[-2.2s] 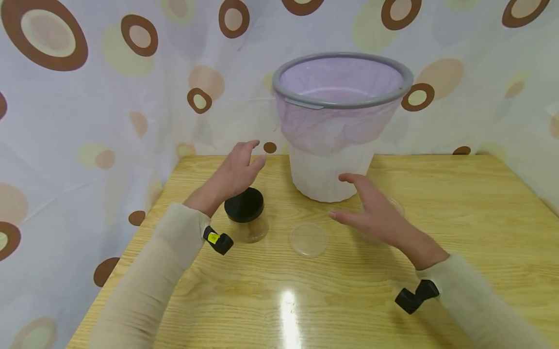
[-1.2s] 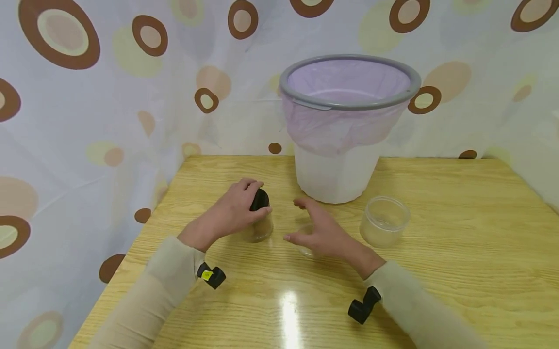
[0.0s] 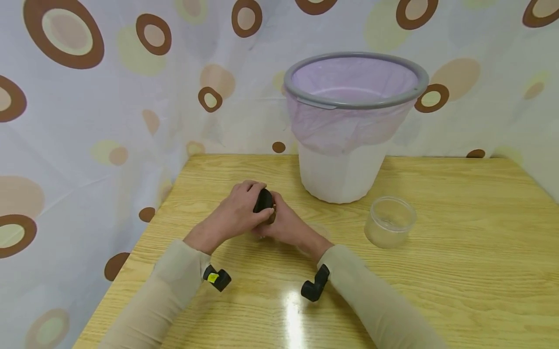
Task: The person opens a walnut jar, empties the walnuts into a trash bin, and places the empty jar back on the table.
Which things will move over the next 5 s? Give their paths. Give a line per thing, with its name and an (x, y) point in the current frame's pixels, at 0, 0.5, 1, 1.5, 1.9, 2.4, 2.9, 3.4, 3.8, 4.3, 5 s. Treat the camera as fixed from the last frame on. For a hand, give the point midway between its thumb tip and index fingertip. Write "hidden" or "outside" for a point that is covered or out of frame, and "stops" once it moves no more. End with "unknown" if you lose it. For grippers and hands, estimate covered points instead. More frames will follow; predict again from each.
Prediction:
black jar lid: (257, 203) (258, 201) (267, 197) (279, 197) (287, 201) (302, 205) (315, 205) (324, 207) (328, 207) (330, 207) (333, 203)
clear plastic jar: (260, 221) (261, 219) (274, 214) (290, 208) (303, 206) (321, 206) (335, 207) (345, 208) (349, 210) stops
left hand: (276, 196) (276, 195) (284, 190) (298, 190) (304, 192) (315, 197) (324, 197) (332, 199) (336, 203) (340, 201) (342, 192)
right hand: (261, 208) (255, 212) (269, 205) (283, 206) (301, 203) (319, 202) (328, 203) (341, 206) (342, 207) (345, 207) (346, 204)

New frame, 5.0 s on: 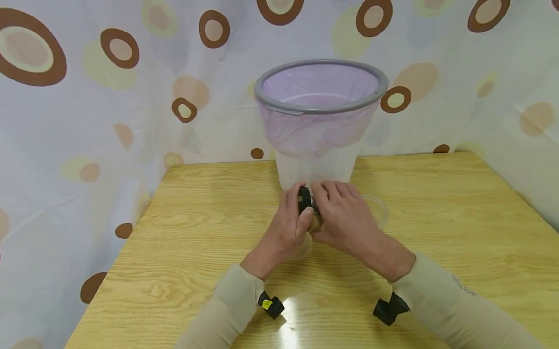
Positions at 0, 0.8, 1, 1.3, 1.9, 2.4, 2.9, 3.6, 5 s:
black jar lid: (305, 205) (309, 206) (308, 207) (306, 208) (307, 208) (303, 209) (301, 208) (298, 210) (268, 211)
left hand: (314, 193) (318, 200) (317, 205) (313, 200) (314, 204) (311, 204) (309, 200) (309, 204) (282, 205)
right hand: (320, 205) (324, 207) (323, 208) (322, 210) (322, 209) (318, 210) (318, 208) (317, 210) (330, 197)

